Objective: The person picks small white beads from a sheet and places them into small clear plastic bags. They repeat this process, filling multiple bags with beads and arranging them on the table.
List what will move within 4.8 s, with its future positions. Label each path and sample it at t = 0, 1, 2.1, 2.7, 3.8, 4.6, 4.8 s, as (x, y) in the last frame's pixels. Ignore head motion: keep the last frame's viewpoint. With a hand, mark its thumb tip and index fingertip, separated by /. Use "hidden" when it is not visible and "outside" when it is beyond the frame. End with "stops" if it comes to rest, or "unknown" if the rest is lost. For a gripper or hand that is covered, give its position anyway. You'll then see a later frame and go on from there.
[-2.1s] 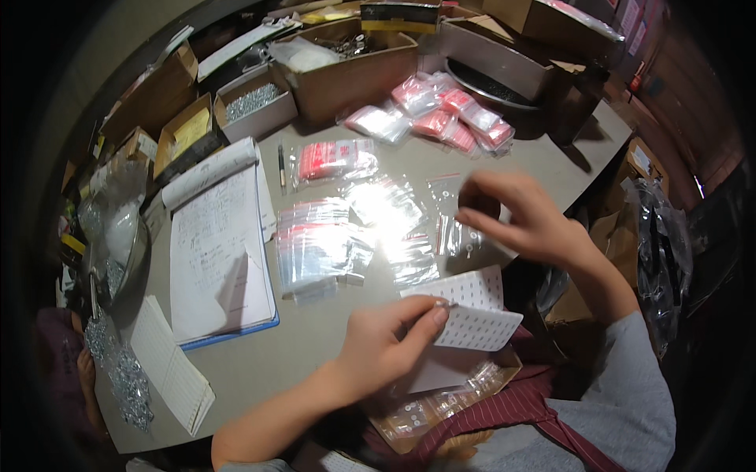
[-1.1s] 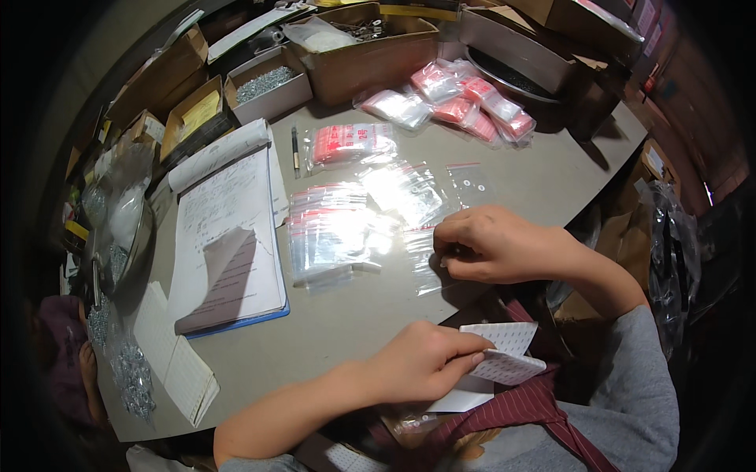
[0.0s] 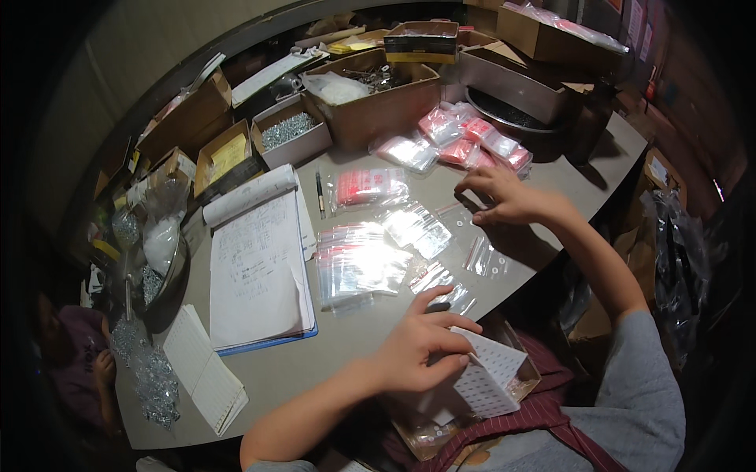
white sheets of small round stickers: (478, 375) (443, 355) (449, 351) (444, 338) (429, 336) (438, 335) (436, 337)
small clear zip bag: hidden hidden hidden hidden (422, 234) (414, 229) (400, 220)
left hand: (463, 363)/(467, 360) (389, 354)/(394, 345) (419, 344)/(414, 338) (416, 317)/(408, 312) (407, 302)/(406, 302) (422, 311)/(413, 305) (425, 315)/(416, 308)
right hand: (475, 223)/(463, 193) (499, 330)/(478, 310) (474, 332)/(470, 321) (471, 304)/(473, 302) (475, 289)/(461, 276) (414, 230)/(415, 224) (406, 225)/(407, 215)

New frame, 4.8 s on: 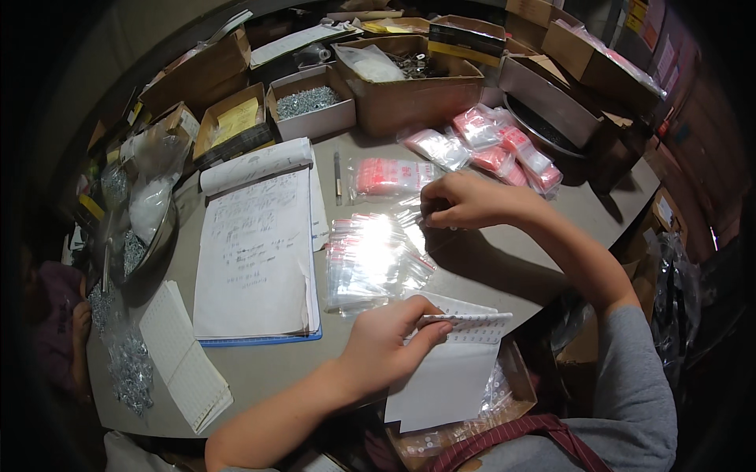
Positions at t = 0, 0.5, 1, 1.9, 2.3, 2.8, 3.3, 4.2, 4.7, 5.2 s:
white sheets of small round stickers: (455, 354) (456, 361) (458, 364) (457, 363) (462, 356) (463, 350) (461, 353) (481, 357) (468, 369) (467, 372)
small clear zip bag: (425, 219) (481, 222) (505, 212) (515, 206) stops
small clear zip bag: hidden hidden hidden (485, 242) (490, 242) (496, 241) (505, 240) stops
small clear zip bag: hidden (456, 228) (456, 228) (456, 228) (455, 228) (457, 230) (471, 234) stops
thin bunch of clear zip bags: hidden (415, 276) (415, 276) (415, 276) (415, 276) (415, 276) (415, 276) (411, 282) (434, 286) (431, 284)
left hand: (446, 329)/(436, 320) (452, 350)/(444, 338) (446, 348)/(443, 338) (450, 346)/(445, 337) (449, 336)/(444, 321) (442, 327)/(440, 319) (438, 324)/(436, 316) (442, 369)/(469, 356) (447, 364)/(458, 353) (447, 364)/(460, 355)
right hand: (431, 225)/(432, 215) (484, 219)/(505, 217) (525, 214)/(519, 201) (508, 256)/(506, 241) (479, 232)/(464, 217) (477, 239)/(470, 216) (498, 318)/(491, 304) (444, 300)/(435, 288) (456, 292)/(455, 287) (449, 290)/(460, 276)

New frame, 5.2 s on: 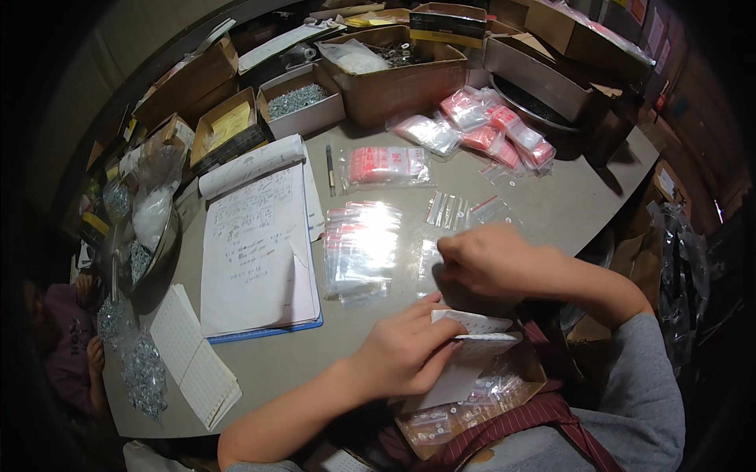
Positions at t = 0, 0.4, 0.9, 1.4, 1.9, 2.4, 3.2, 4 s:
white sheets of small round stickers: (470, 350) (474, 343) (479, 361) (473, 367) (477, 362) (478, 363) (468, 374) (469, 339)
thin bunch of clear zip bags: (430, 265) (431, 262) (431, 258) (437, 263) (436, 246) (435, 233) (436, 244) (433, 237)
left hand: (449, 344)/(462, 333) (448, 341)/(463, 330) (457, 352)/(457, 344) (459, 359)/(464, 352) (459, 352)/(462, 345) (460, 349)/(459, 342) (456, 327)/(447, 320) (448, 329)/(452, 317)
right hand: (450, 271)/(459, 256) (440, 249)/(400, 229) (485, 228)/(452, 226) (476, 228)/(446, 224) (470, 217)/(443, 198) (434, 286)/(437, 263) (492, 329)/(484, 313) (444, 211)/(446, 202)

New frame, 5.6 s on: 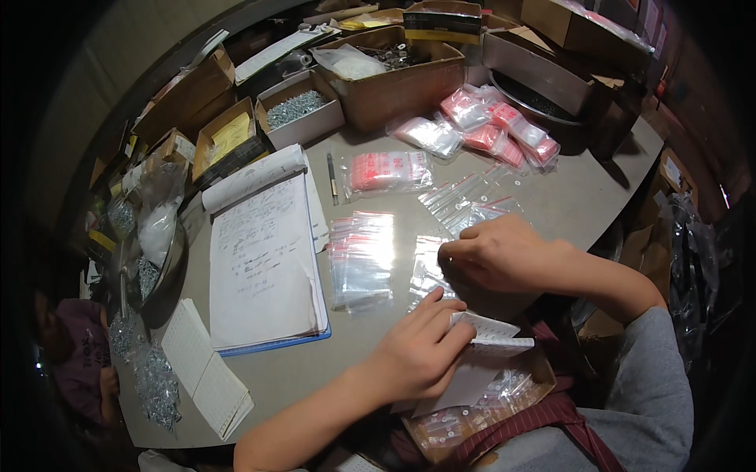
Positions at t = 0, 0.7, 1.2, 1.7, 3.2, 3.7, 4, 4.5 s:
white sheets of small round stickers: (484, 352) (496, 342) (474, 338) (475, 333) (491, 356) (482, 353) (479, 350) (505, 354)
thin bunch of clear zip bags: (430, 268) (443, 289) stops
left hand: (460, 350)/(466, 332) (457, 353)/(472, 336) (449, 325)/(448, 312) (448, 339)/(460, 324) (444, 349)/(458, 333) (431, 355)/(465, 340) (432, 352)/(461, 336) (452, 369)/(478, 357)
right hand: (461, 263)/(451, 248) (449, 231)/(449, 216) (500, 319)/(487, 286) (497, 324)/(480, 291) (508, 304)/(500, 296) (505, 326)/(496, 305) (506, 323)/(501, 307) (468, 244)/(468, 240)

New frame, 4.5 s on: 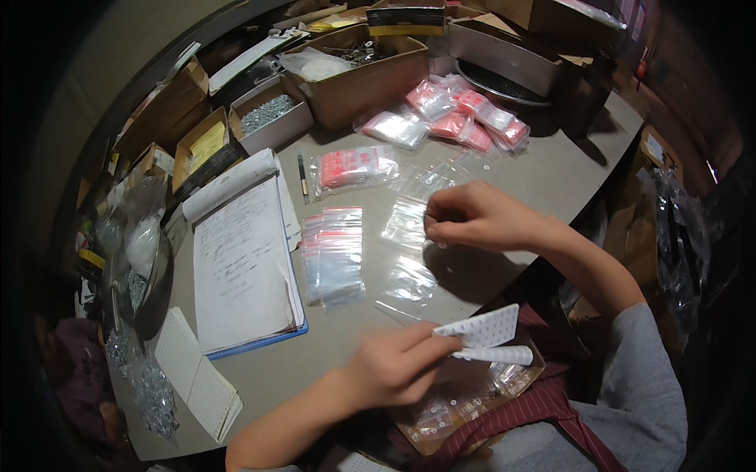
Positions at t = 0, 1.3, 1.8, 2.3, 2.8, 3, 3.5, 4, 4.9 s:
white sheets of small round stickers: (482, 340) (467, 344) (458, 345) (462, 343) (470, 336) (473, 338) (476, 342) (462, 327) (459, 324)
left hand: (431, 358)/(455, 344) (433, 353)/(454, 336) (425, 352)/(450, 336) (423, 348)/(441, 332) (427, 346)/(444, 332) (427, 349)/(445, 333) (426, 351)/(445, 335) (412, 340)/(430, 325) (409, 326)/(422, 313)
right hand: (435, 233)/(437, 229) (467, 306)/(463, 288) (471, 325)/(464, 306) (484, 312)/(467, 293) (454, 219)/(460, 206) (452, 223)/(457, 210) (484, 209)/(482, 195) (494, 310)/(489, 287) (489, 170)/(490, 162)

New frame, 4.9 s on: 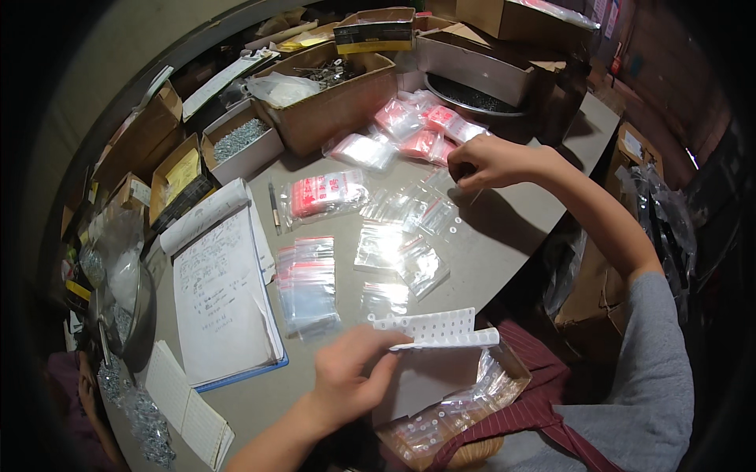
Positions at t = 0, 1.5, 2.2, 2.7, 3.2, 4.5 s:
white sheets of small round stickers: (437, 348) (438, 350) (431, 337) (434, 335) (437, 343) (447, 381)
small clear zip bag: (449, 185) hidden (443, 186) (443, 186) (426, 190) hidden
left hand: (388, 352)/(399, 340) (399, 359)/(412, 342) (381, 348)/(393, 335) (383, 341)/(386, 327) (395, 354)/(404, 338) (423, 381)/(422, 369)
right hand: (462, 187)/(463, 179) (387, 206)/(390, 187) (469, 311)/(462, 285) (474, 288)/(462, 278) (444, 189)/(442, 180) (463, 221)/(446, 203)

